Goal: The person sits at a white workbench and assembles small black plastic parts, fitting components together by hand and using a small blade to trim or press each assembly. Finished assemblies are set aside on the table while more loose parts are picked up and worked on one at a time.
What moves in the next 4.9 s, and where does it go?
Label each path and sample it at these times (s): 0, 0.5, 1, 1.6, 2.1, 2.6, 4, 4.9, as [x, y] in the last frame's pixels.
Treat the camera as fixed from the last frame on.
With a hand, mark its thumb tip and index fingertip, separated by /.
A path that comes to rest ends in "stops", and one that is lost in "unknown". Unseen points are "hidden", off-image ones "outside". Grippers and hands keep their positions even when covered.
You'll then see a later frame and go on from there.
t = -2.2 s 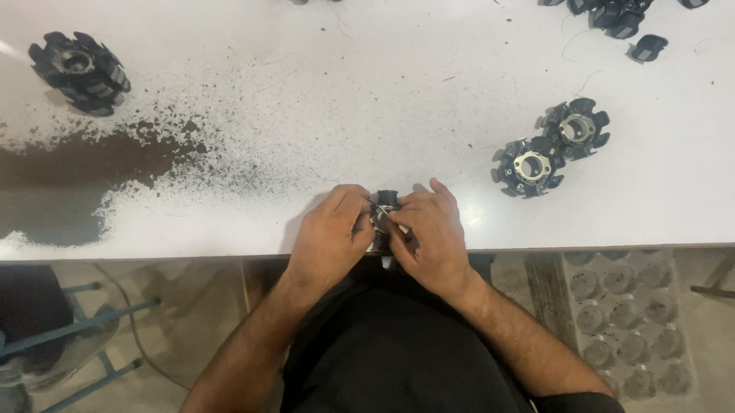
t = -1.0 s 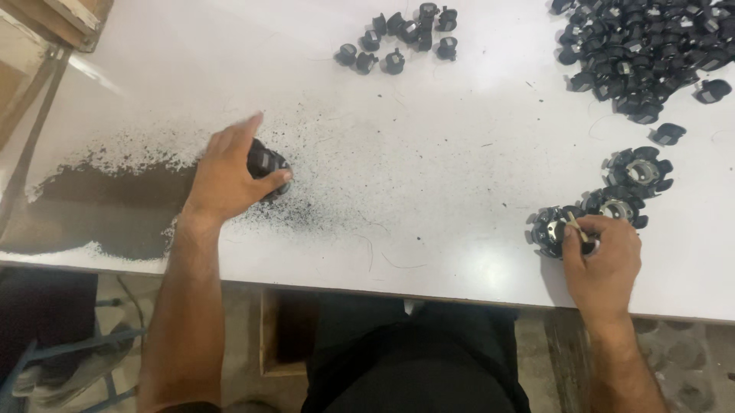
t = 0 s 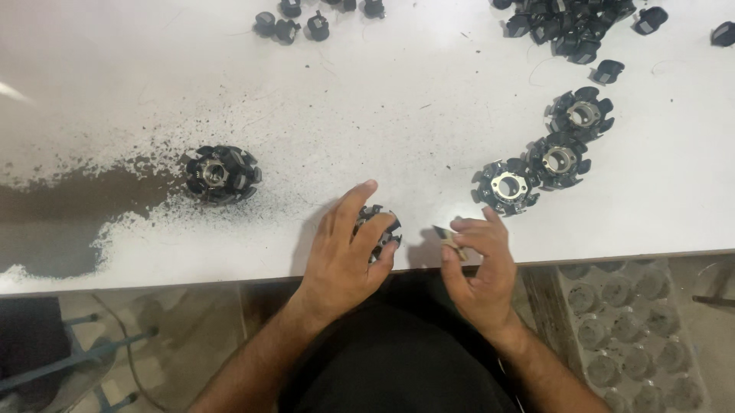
small blade with taped handle: [449, 239] [401, 246] [398, 243] [403, 242] [399, 245] [397, 244] [412, 239] [402, 233]
left hand: [391, 244]/[384, 214] [376, 238]/[372, 228] [382, 242]/[379, 234] [377, 234]/[371, 234] [377, 238]/[373, 228] [380, 236]/[375, 234] [356, 239]/[344, 231] [358, 232]/[357, 224]
right hand: [445, 247]/[454, 237] [397, 246]/[398, 234] [393, 243]/[395, 234] [396, 244]/[400, 231] [393, 244]/[397, 234] [391, 244]/[393, 235] [402, 237]/[407, 228] [395, 233]/[397, 224]

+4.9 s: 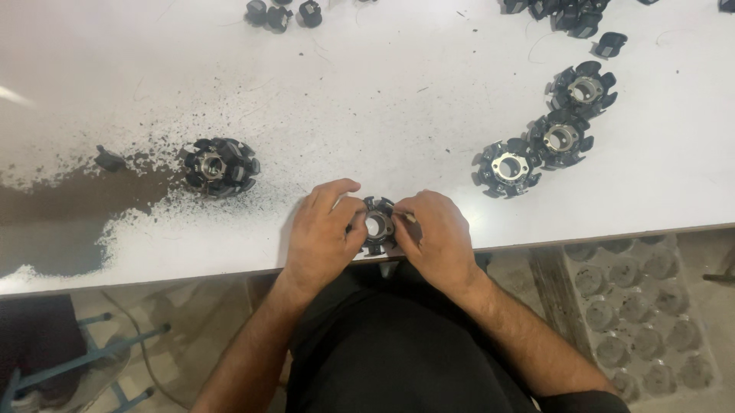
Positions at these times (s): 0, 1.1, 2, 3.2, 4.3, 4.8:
small blade with taped handle: [404, 217] [391, 230] [438, 207] [390, 212] [388, 223] [386, 225]
black stator ring with metal hub: [376, 225] [383, 229] [511, 28] stops
black stator ring with metal hub: [216, 166] [216, 166] [231, 159] [364, 216] stops
left hand: [360, 218]/[359, 210] [368, 226]/[364, 218] [265, 176]/[207, 115] [367, 236]/[365, 213] [371, 216]/[364, 215] [367, 221]/[362, 225]
right hand: [397, 218]/[399, 208] [389, 233]/[388, 221] [435, 209]/[439, 200] [388, 216]/[390, 205] [383, 224]/[383, 216] [383, 225]/[383, 217]

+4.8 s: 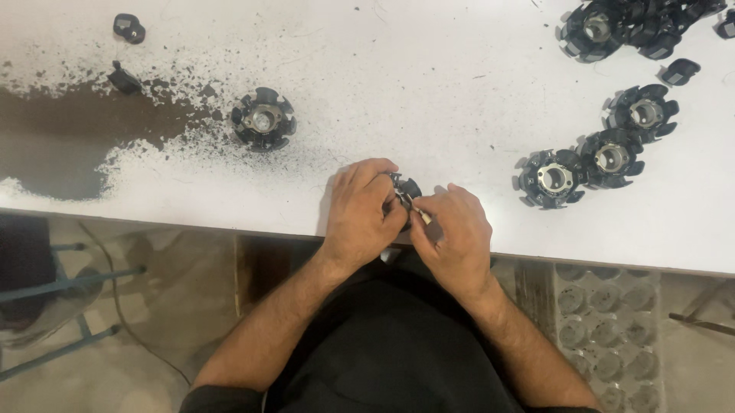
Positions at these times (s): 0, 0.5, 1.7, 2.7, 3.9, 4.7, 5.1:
small blade with taped handle: [418, 211] [430, 214] [425, 204] [411, 213] [480, 195] [418, 231] [415, 232]
black stator ring with metal hub: [397, 201] [392, 204] [397, 205] [395, 208] [551, 61] stops
black stator ring with metal hub: [263, 119] [263, 119] [263, 119] [263, 119] [385, 216] [395, 220] [395, 220]
left hand: [395, 203]/[389, 206] [376, 186]/[366, 181] [388, 193]/[391, 182] [381, 200]/[378, 195] [390, 250]/[396, 164] [393, 223]/[390, 211] [390, 227]/[390, 215]
right hand: [413, 211]/[417, 202] [422, 207]/[429, 198] [414, 206]/[420, 194] [406, 212]/[410, 202] [479, 201]/[491, 193] [412, 232]/[416, 221] [408, 231]/[412, 223]

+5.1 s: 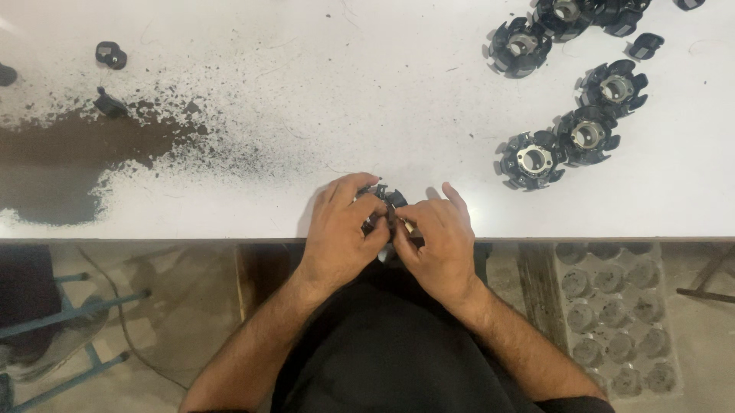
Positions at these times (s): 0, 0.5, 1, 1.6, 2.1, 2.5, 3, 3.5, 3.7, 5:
small blade with taped handle: [405, 224] [407, 220] [407, 222] [413, 211] [408, 208] [407, 208] [402, 210] [388, 207] [429, 201] [449, 188]
black stator ring with metal hub: [532, 159] [532, 159] [532, 159] [532, 159] [532, 159] [532, 159] [532, 159] [532, 159] [532, 159] [580, 136]
black stator ring with metal hub: [587, 135] [587, 135] [587, 135] [587, 135] [587, 135] [587, 135] [587, 135] [587, 135] [587, 135] [613, 124]
black stator ring with metal hub: [564, 11] [564, 11] [564, 11] [564, 11] [564, 11] [564, 11] [564, 11] [564, 11] [564, 11] outside
black stator ring with metal hub: [519, 47] [519, 47] [519, 47] [519, 47] [519, 47] [519, 47] [519, 47] [519, 47] [519, 47] outside
black stator ring with metal hub: [385, 213] [386, 211] [387, 210] [381, 212] [377, 212] [385, 209] [383, 209] [382, 208] [388, 208] [587, 134]
left hand: [381, 221]/[380, 209] [384, 211]/[379, 210] [384, 212]/[379, 208] [373, 199]/[373, 186] [367, 200]/[368, 190] [373, 195]/[373, 186] [365, 201]/[365, 193] [365, 208]/[366, 200] [373, 209]/[359, 177] [583, 27]/outside
right hand: [399, 224]/[402, 215] [401, 221]/[404, 212] [403, 222]/[405, 214] [406, 207]/[410, 201] [399, 208]/[404, 199] [399, 213]/[405, 201] [396, 216]/[399, 201] [389, 212]/[390, 203] [419, 204]/[425, 194] [545, 158]/[575, 145]

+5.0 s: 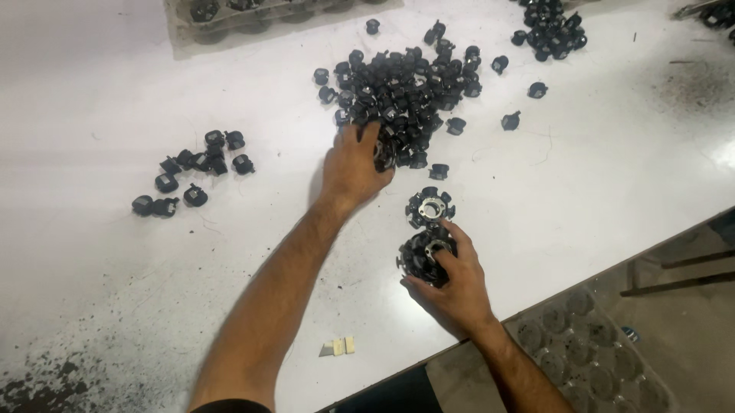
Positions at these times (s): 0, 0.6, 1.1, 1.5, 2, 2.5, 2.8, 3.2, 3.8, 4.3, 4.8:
small blade with taped handle: [339, 346] [339, 346] [339, 346] [339, 346] [357, 329] [219, 376] [258, 370] [304, 338] [327, 325] [320, 342] [293, 367]
black stator ring with metal hub: [431, 208] [439, 245] hidden hidden hidden hidden hidden hidden hidden hidden hidden
black stator ring with metal hub: [388, 142] [374, 301] [652, 139] hidden hidden hidden hidden hidden hidden hidden hidden
black stator ring with metal hub: [377, 155] [370, 305] [599, 142] hidden hidden hidden hidden hidden hidden hidden hidden
small black plastic bobbin: outside outside outside outside outside outside outside [82, 326] [250, 330] stops
small black plastic bobbin: outside outside outside outside outside outside outside outside [133, 384] [237, 378] [297, 370]
small black plastic bobbin: hidden hidden hidden hidden hidden outside outside [59, 350] [231, 316] stops
left hand: [391, 178]/[373, 126] [376, 335]/[379, 268] [528, 256]/[517, 178] [227, 316]/[192, 294] outside/[177, 409] outside outside [101, 317]/[93, 292] [225, 335]/[222, 302] [225, 407]/[210, 386] [262, 402]/[257, 375]
right hand: [410, 281]/[428, 261] [424, 271]/[445, 249] [591, 241]/[614, 236] [370, 345]/[376, 322] [364, 342]/[372, 332] [232, 381]/[227, 373] [262, 381]/[268, 378] [309, 348]/[320, 339] [334, 333]/[338, 315] [329, 352]/[332, 337] [312, 388]/[301, 369]

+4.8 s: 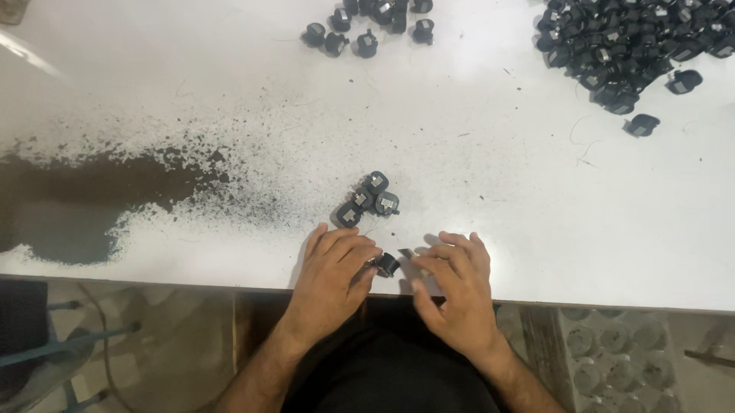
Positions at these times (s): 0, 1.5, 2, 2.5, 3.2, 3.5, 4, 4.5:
small blade with taped handle: [410, 256] [419, 258] [421, 260] [421, 260] [409, 291] [410, 294] [407, 292] [405, 290]
small black plastic bobbin: [385, 264] [395, 273] [396, 274] [397, 275] stops
left hand: [371, 272]/[377, 247] [378, 289]/[383, 270] [383, 284]/[386, 272] [387, 289]/[391, 275] [387, 285]/[387, 273] [387, 286]/[389, 279] [387, 284]/[385, 277] [395, 286]/[393, 282]
right hand: [418, 282]/[419, 260] [397, 287]/[414, 269] [398, 285]/[417, 270] [398, 286]/[417, 271] [405, 296]/[414, 290] stops

